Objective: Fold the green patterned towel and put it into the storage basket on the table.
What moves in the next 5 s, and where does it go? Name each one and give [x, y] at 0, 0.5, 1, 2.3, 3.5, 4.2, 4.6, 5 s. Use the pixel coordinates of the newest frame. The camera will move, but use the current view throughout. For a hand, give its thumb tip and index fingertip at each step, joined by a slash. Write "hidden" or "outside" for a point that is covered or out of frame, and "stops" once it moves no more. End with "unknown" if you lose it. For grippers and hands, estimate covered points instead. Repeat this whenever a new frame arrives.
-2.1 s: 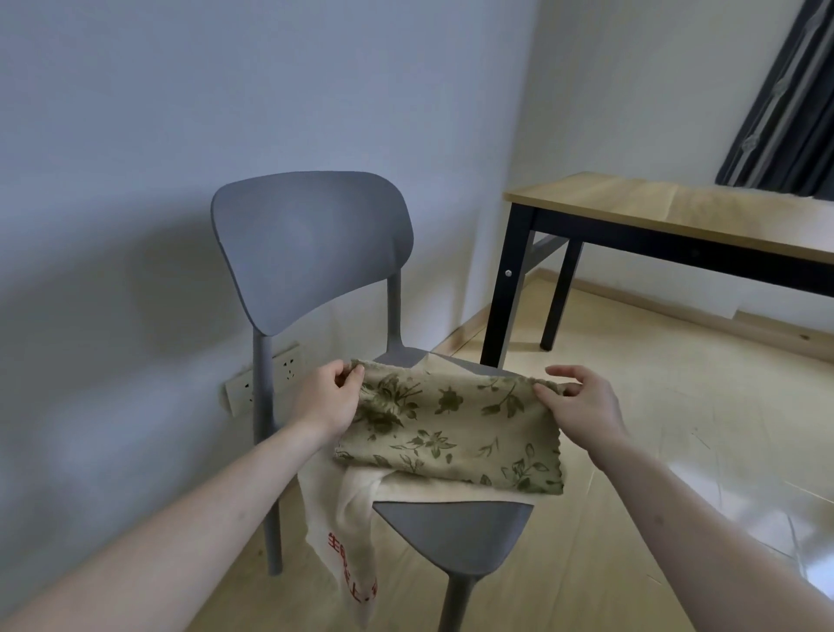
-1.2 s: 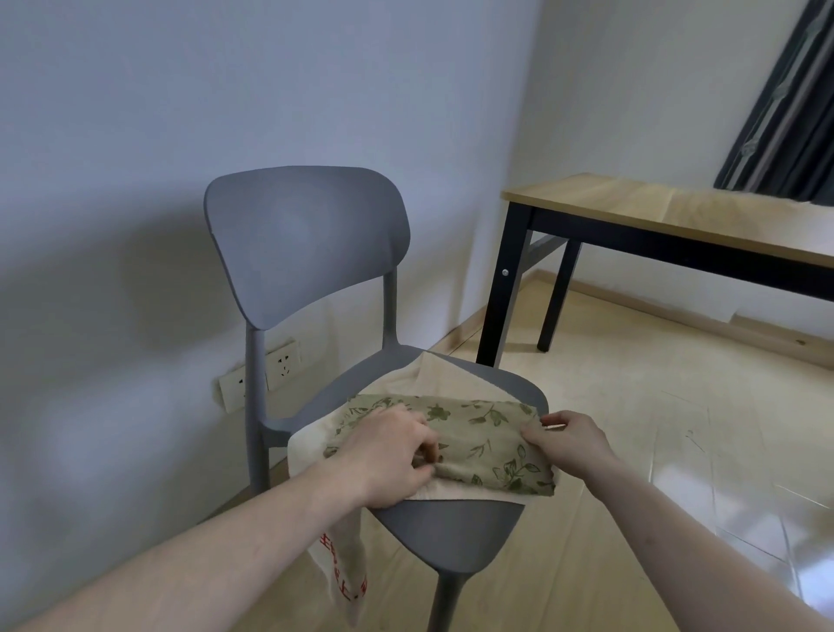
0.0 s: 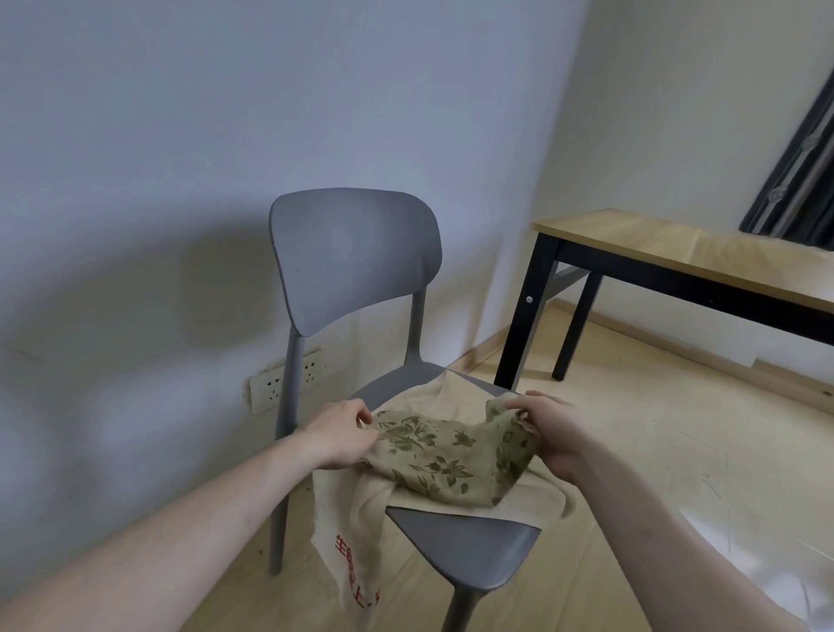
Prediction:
green patterned towel: [451, 459] [408, 455] [414, 451] [446, 439] [473, 413] [503, 353] outside outside
left hand: [377, 426]/[373, 419] [363, 417]/[370, 417] [395, 418]/[388, 410] [421, 425]/[400, 399] [457, 381]/[446, 361] [470, 333]/[470, 312] [794, 15]/[795, 4] outside
right hand: [500, 407]/[511, 398] [401, 388]/[429, 368] [468, 411]/[479, 392] [489, 440]/[467, 406] [497, 389]/[502, 385] [539, 351]/[540, 340] outside outside

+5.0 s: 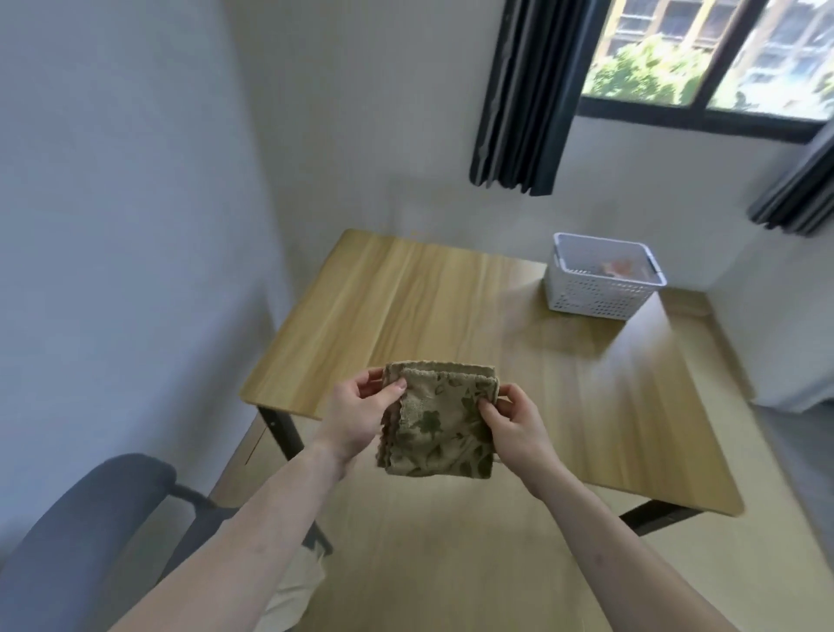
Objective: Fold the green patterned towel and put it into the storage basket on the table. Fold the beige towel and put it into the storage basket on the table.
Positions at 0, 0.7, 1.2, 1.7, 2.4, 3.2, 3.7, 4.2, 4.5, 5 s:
green patterned towel: [438, 420] [566, 293] [621, 269] [608, 254] [589, 275] [590, 268] [590, 268] hidden hidden hidden
left hand: [406, 381]/[404, 377] [541, 269]/[543, 270] [607, 255]/[597, 260] [593, 250]/[582, 240] [571, 269]/[569, 263] [572, 260]/[577, 256] [489, 335]/[483, 324] [319, 533]/[307, 501] outside/[186, 599] outside
right hand: [483, 398]/[479, 402] [604, 279]/[602, 281] [645, 252]/[643, 254] [627, 242]/[628, 246] [604, 275]/[606, 266] [608, 262]/[601, 249] [529, 324]/[511, 306] [375, 481]/[350, 448] [259, 559]/[235, 525] [112, 602]/[95, 569]

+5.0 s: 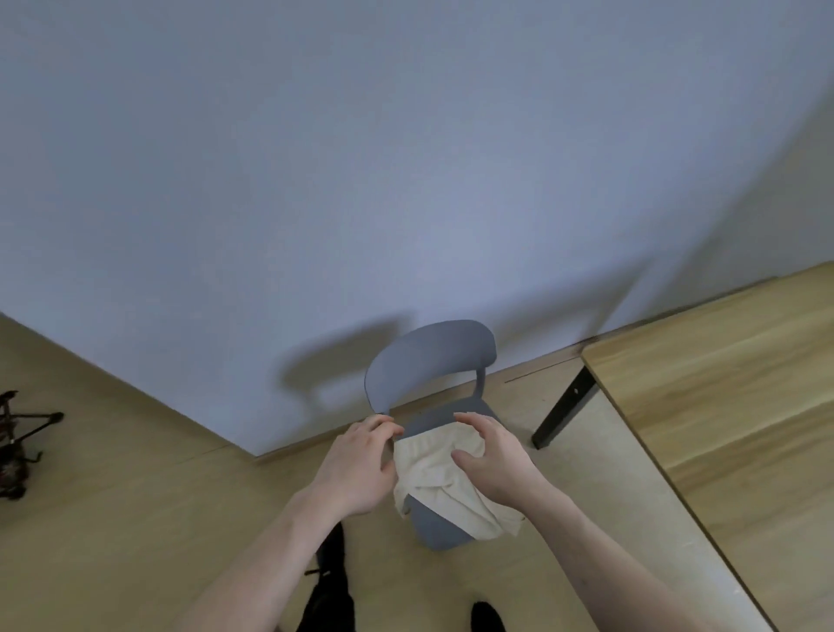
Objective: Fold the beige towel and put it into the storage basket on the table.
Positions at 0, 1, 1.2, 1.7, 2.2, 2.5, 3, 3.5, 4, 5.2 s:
beige towel with red lettering: [443, 480] [443, 480] [443, 480] [455, 464] [447, 460] [445, 461] [442, 463] [430, 476] [413, 505] [415, 507]
left hand: [389, 454]/[402, 424] [364, 456]/[386, 454] [393, 477]/[410, 470] [424, 476]/[438, 463] [427, 458]/[434, 458] [431, 461]/[434, 457] [432, 444]/[426, 445] [396, 507]/[410, 488] [392, 499]/[397, 486] [381, 541]/[390, 536]
right hand: [457, 448]/[457, 412] [418, 490]/[436, 469] [429, 507]/[447, 486] [431, 481]/[446, 477] [436, 471]/[446, 467] [440, 470]/[445, 468] [453, 489]/[442, 479] [425, 506]/[432, 501] [448, 518]/[446, 518] [451, 528]/[451, 525]

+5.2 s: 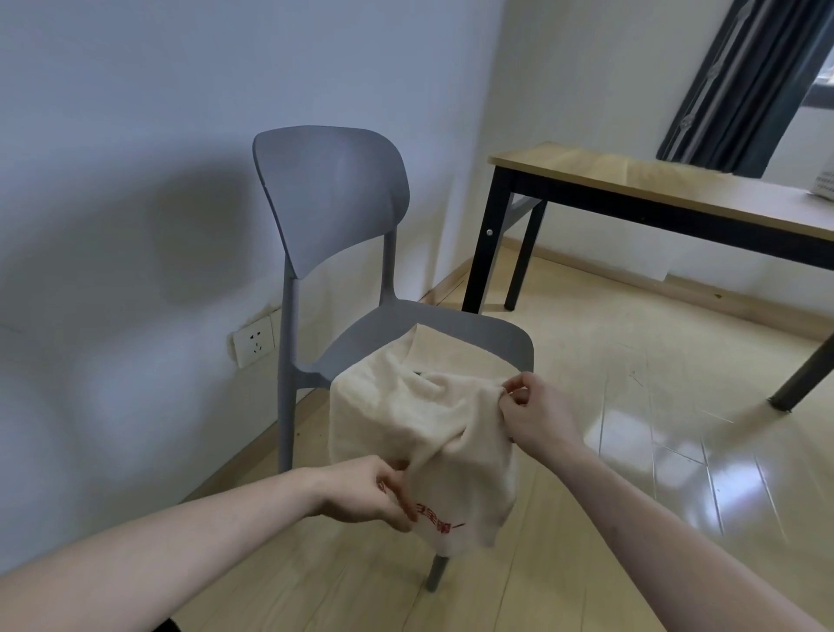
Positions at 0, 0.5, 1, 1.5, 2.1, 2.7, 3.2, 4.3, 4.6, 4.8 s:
beige towel with red lettering: [430, 424] [436, 417] [422, 394] [494, 342] [476, 297] [533, 143] [481, 166] [472, 296] [473, 294] [462, 322]
left hand: [413, 526]/[418, 513] [410, 435]/[413, 426] [467, 309]/[491, 302] [508, 313]/[490, 267] [477, 181]/[442, 162] outside outside [412, 79]/[428, 91] [422, 95]/[434, 105] [422, 138]/[427, 150]
right hand: [505, 392]/[502, 392] [439, 529]/[453, 462] [411, 412]/[432, 360] [528, 271]/[515, 256] [584, 200]/[581, 212] outside outside [593, 122]/[578, 140] [595, 123]/[573, 140] [582, 166]/[562, 187]

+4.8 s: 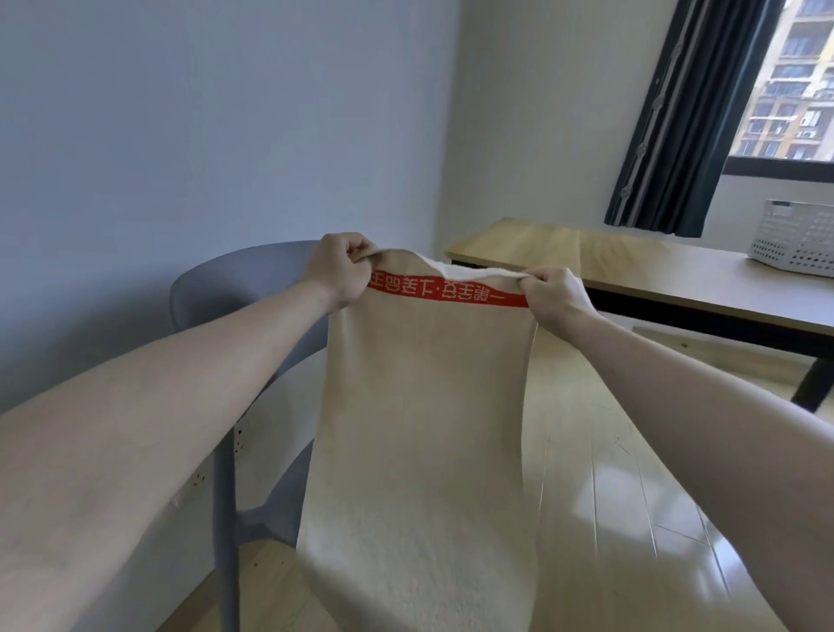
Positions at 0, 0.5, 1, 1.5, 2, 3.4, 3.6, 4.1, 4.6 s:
beige towel with red lettering: [424, 456] [419, 581] [417, 589] [427, 585] [417, 561] [412, 511] [414, 485] [401, 521] [410, 518]
left hand: [366, 260]/[372, 271] [365, 469]/[366, 471] outside [363, 534]/[368, 530] [339, 476]/[342, 444] [315, 387]/[332, 387] [324, 354]/[343, 350] [321, 469]/[331, 461] [353, 519]/[353, 490]
right hand: [532, 281]/[516, 299] [544, 455]/[547, 471] outside [534, 533]/[527, 518] [481, 464]/[484, 433] [523, 411]/[506, 405] [520, 385]/[509, 378] [516, 493]/[502, 492] [514, 504]/[508, 501]

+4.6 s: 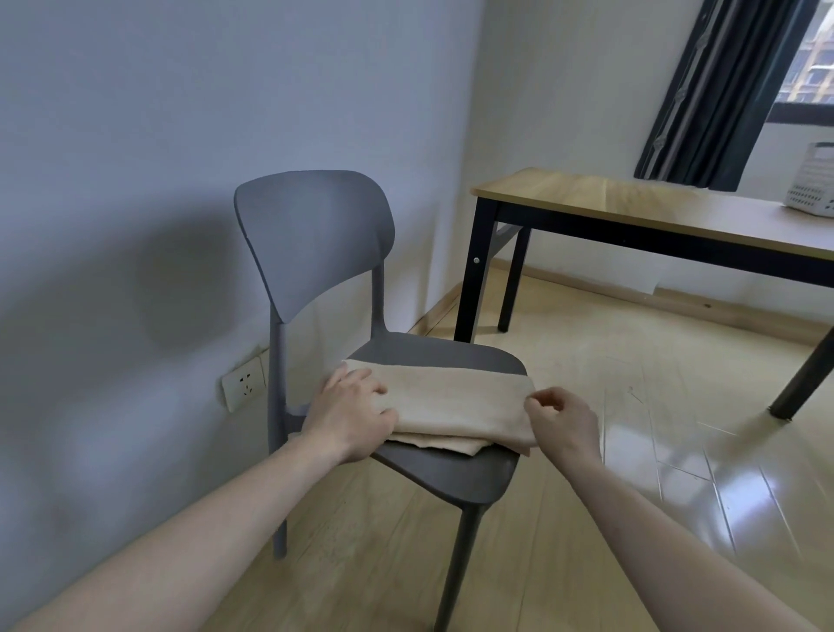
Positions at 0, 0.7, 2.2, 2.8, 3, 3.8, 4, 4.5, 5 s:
beige towel with red lettering: [440, 404] [435, 403] [437, 427] [403, 431] [387, 434] [401, 429] [392, 423] [397, 424] [399, 428]
left hand: [391, 402]/[389, 384] [450, 420]/[443, 392] [404, 431]/[393, 406] [370, 407]/[386, 401] [350, 373]/[362, 399] [368, 413]/[369, 429] [362, 394]/[366, 424] [367, 412]/[357, 423] [374, 417]/[352, 390]
right hand: [532, 400]/[526, 400] [505, 412]/[519, 420] [487, 391]/[492, 387] [403, 374]/[404, 379] [362, 405]/[373, 392] [416, 411]/[419, 404] [370, 438]/[376, 432] [385, 447]/[396, 399] [410, 430]/[416, 402]

